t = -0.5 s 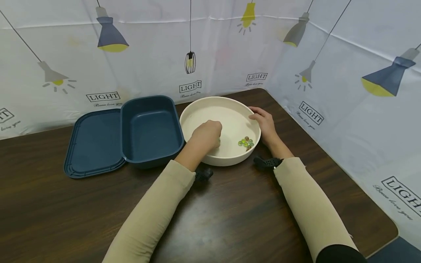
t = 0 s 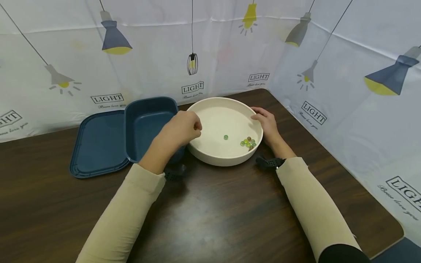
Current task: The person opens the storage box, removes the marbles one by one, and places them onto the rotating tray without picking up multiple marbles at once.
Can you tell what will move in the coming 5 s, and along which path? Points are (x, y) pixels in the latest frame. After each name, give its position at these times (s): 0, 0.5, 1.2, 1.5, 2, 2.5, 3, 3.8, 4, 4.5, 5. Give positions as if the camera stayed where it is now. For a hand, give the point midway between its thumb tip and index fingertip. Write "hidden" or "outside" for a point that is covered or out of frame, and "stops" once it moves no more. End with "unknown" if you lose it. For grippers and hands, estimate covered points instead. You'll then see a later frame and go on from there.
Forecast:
left hand: (205, 132) (182, 142) (185, 153) (185, 153) (184, 152) (181, 151) (182, 137) (218, 121) (222, 128) (223, 129) (220, 124)

